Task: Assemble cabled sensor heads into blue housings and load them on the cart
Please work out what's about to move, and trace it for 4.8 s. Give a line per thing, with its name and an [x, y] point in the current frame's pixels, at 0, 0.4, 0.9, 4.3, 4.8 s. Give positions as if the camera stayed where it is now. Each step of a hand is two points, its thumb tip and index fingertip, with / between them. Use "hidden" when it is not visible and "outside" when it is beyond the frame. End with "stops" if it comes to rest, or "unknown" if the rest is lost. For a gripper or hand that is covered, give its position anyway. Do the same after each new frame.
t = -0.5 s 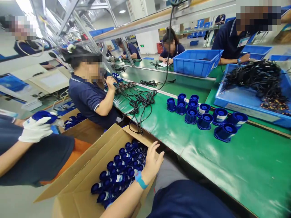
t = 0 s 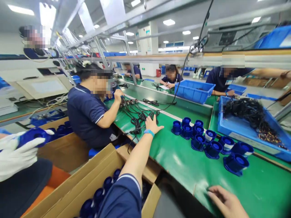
left hand: [162, 127]/[154, 118] [157, 128]/[154, 122] outside unknown
right hand: [206, 188]/[205, 190] [201, 178]/[201, 180] [201, 179]/[206, 181] outside/[233, 186] outside

